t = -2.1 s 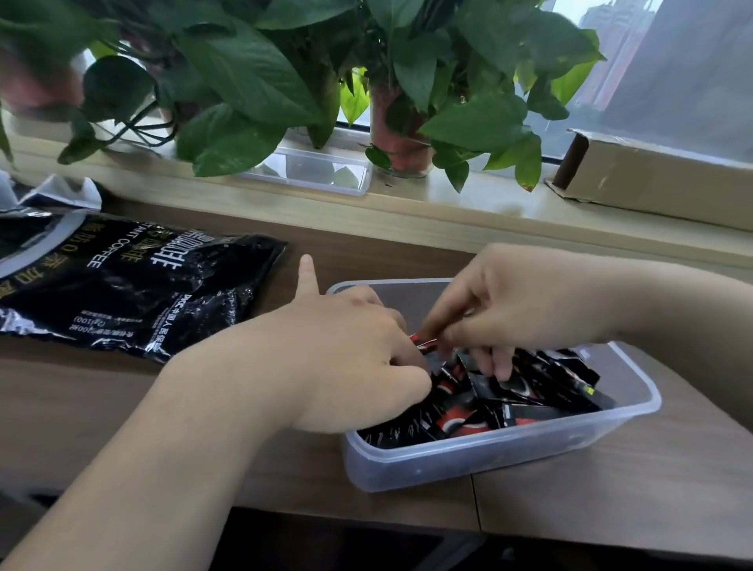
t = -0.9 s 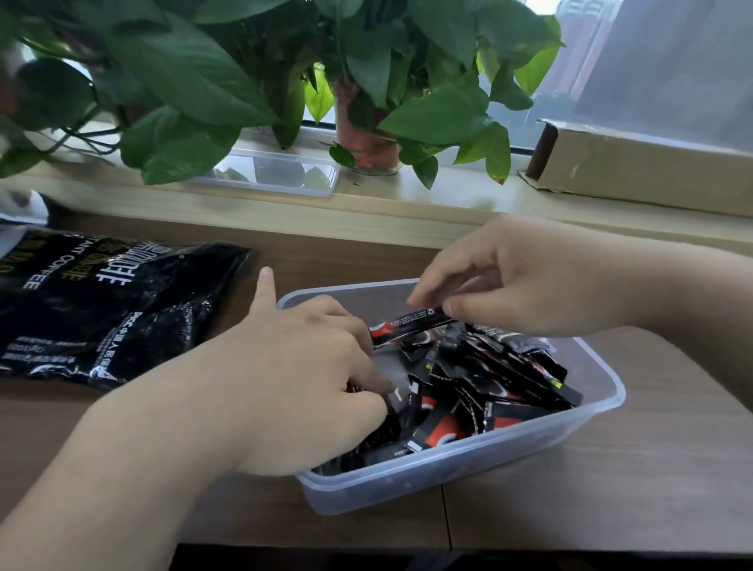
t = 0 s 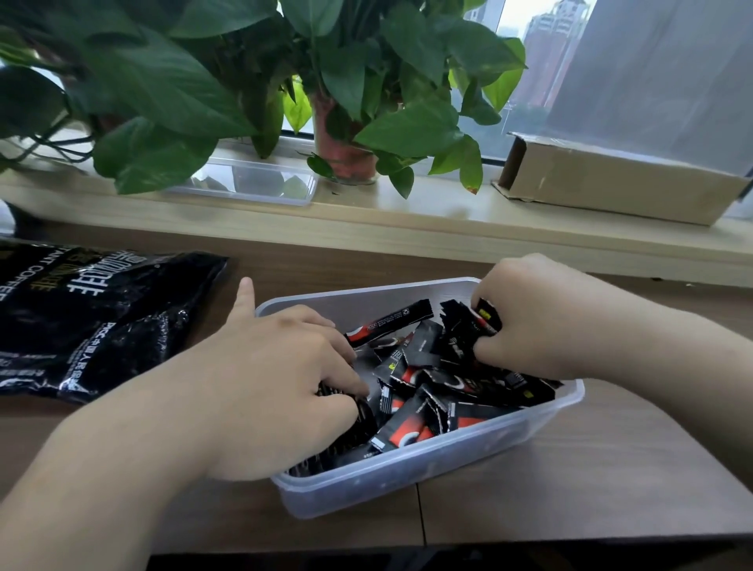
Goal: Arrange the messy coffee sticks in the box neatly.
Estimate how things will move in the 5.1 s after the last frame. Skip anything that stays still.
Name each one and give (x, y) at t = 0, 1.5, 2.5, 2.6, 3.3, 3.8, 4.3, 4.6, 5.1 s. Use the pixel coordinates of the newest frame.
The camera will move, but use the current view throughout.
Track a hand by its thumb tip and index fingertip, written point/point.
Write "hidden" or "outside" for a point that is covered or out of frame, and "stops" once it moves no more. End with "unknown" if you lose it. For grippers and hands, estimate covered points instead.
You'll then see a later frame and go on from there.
large bundle of black coffee sticks: (482, 339) (398, 276) (355, 298) (353, 297) (361, 287) (361, 284) (367, 294) (374, 285) (380, 279)
left hand: (348, 391)/(396, 394) (390, 310)/(408, 302) (353, 248)/(324, 217) (345, 247)/(341, 248) (372, 263)/(356, 270) (351, 239)/(332, 249) (359, 255)/(366, 282) (335, 228)/(367, 290) (367, 269)/(383, 255)
right hand: (481, 336)/(519, 327) (388, 301)/(374, 312) (369, 313)/(333, 271) (365, 310)/(332, 269) (413, 255)/(373, 268) (357, 275)/(365, 250) (397, 244)/(379, 268) (403, 239)/(399, 255) (393, 253)/(386, 252)

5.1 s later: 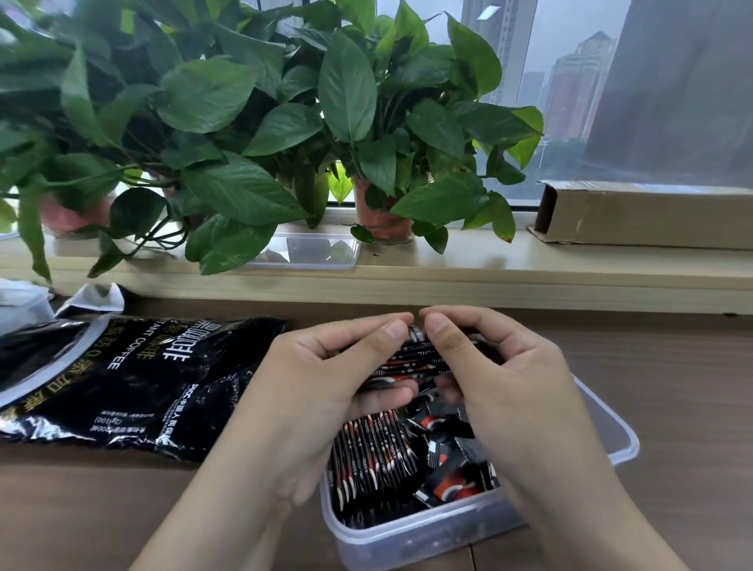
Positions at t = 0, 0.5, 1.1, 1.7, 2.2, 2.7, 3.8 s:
large bundle of black coffee sticks: (412, 357) (412, 358) (419, 406) (404, 378) (384, 358) (359, 358) (329, 368)
left hand: (404, 338)/(419, 322) (374, 302)/(406, 335) (405, 349)/(408, 376) (391, 324)/(401, 312) (397, 303)/(424, 327) (363, 297)/(383, 314) (360, 332)/(364, 354)
right hand: (427, 320)/(421, 319) (434, 320)/(413, 331) (417, 417)/(414, 426) (385, 389)/(386, 386) (378, 384)/(375, 345) (364, 407)/(355, 354) (450, 422)/(434, 378)

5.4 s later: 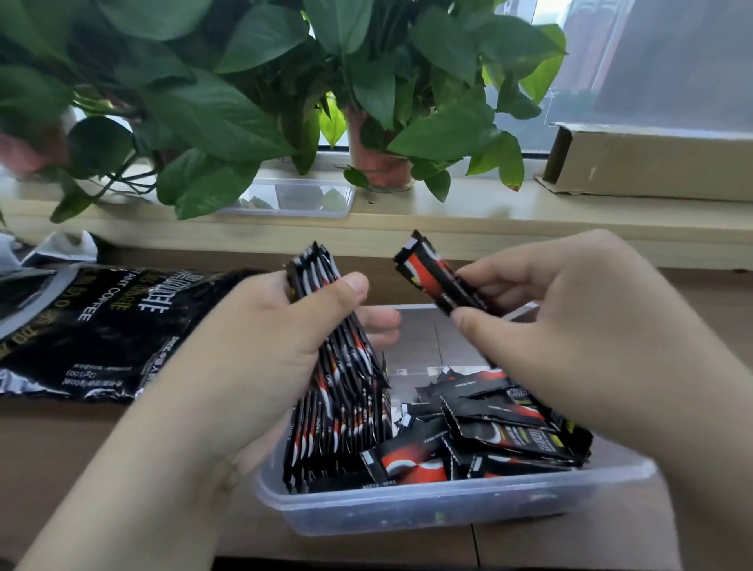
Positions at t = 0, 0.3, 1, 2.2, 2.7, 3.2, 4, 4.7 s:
large bundle of black coffee sticks: (337, 324) (352, 322) (347, 321) (305, 298) stops
small bunch of black and red coffee sticks: (453, 292) (378, 294) (373, 310) hidden hidden hidden hidden hidden
loose handful of black and red coffee sticks: (424, 447) (424, 447) (424, 447) (424, 447) (422, 443) (443, 395) (537, 308) (500, 399)
left hand: (378, 275)/(383, 308) (406, 269)/(391, 313) (378, 285)/(387, 308) (327, 266)/(333, 275) (330, 270)/(334, 282) stops
right hand: (458, 315)/(436, 302) (375, 319)/(376, 329) (377, 310)/(370, 301) (394, 409)/(380, 361) (415, 464)/(389, 419) (454, 403)/(446, 396) (513, 283)/(518, 280) (444, 374)/(504, 368)

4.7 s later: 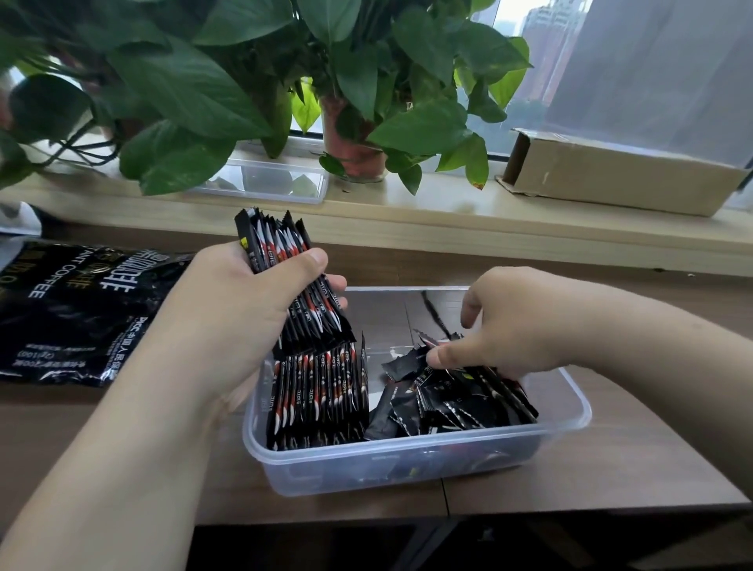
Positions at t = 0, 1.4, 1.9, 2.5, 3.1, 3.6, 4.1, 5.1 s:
large bundle of black coffee sticks: (294, 283) (296, 283) (300, 285) (302, 284) (339, 347) (337, 364) (332, 358) (322, 342)
loose handful of black and red coffee sticks: (471, 371) (460, 385) hidden hidden hidden hidden hidden hidden
left hand: (321, 251)/(324, 263) (323, 250)/(326, 263) (327, 255)/(330, 275) (337, 255)/(342, 266) (397, 342)/(353, 350) (372, 344)/(330, 353) (378, 348)/(339, 353) (369, 321)/(332, 341)
right hand: (421, 351)/(472, 346) (438, 332)/(456, 342) (416, 390)/(390, 425) (412, 359)/(367, 385) (405, 392)/(361, 410) (425, 388)/(400, 426) (396, 353)/(365, 381) (351, 366)/(341, 356)

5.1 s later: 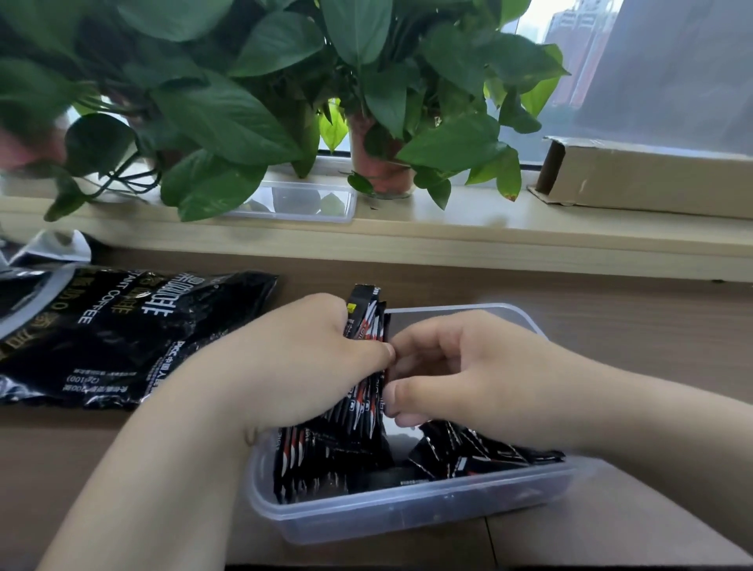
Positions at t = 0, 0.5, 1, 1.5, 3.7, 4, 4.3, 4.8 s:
large bundle of black coffee sticks: (356, 371) (364, 310) (365, 302) (370, 299) (458, 378) (427, 377) (406, 383) (393, 397)
left hand: (405, 350)/(366, 367) (399, 286)/(396, 282) (397, 255)/(403, 269) (393, 252)/(392, 266) (392, 422)/(394, 417) (403, 420)/(392, 425) (407, 411)/(384, 420) (365, 378)/(355, 409)
right hand: (387, 398)/(376, 386) (349, 349)/(360, 329) (353, 348)/(356, 325) (351, 346)/(375, 345) (455, 409)/(502, 395) (416, 403)/(464, 376) (390, 396)/(454, 381) (356, 403)/(439, 413)

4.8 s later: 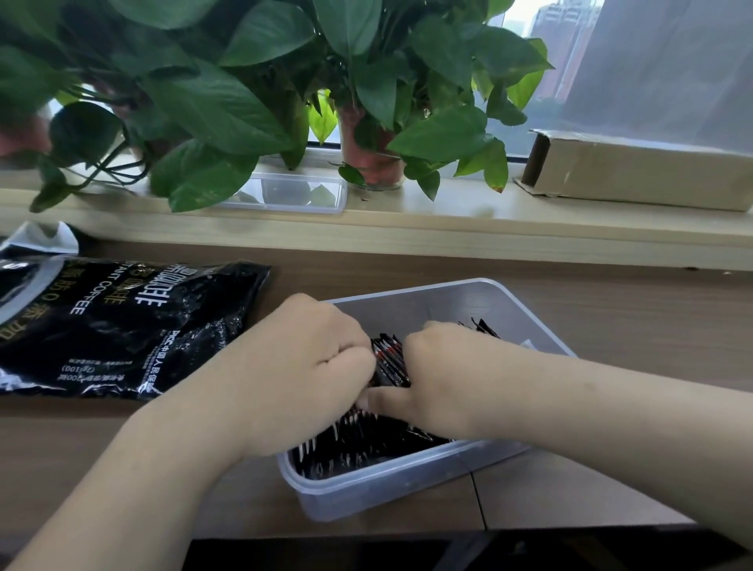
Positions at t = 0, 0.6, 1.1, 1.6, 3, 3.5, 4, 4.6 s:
large bundle of black coffee sticks: (388, 377) (395, 386) (401, 385) (418, 375) (419, 375) (419, 371) (418, 381) (421, 384)
left hand: (362, 359)/(352, 391) (365, 371)/(397, 361) (382, 375)/(412, 372) (389, 367)/(435, 359) (425, 358)/(453, 343) (454, 415)/(443, 352) (441, 408)/(461, 380) (448, 409)/(453, 383)
right hand: (353, 384)/(433, 391) (399, 381)/(427, 390) (412, 380)/(427, 389) (429, 376)/(436, 380) (454, 342)/(440, 357) (428, 394)/(440, 374) (450, 378)/(457, 404) (471, 396)/(459, 411)

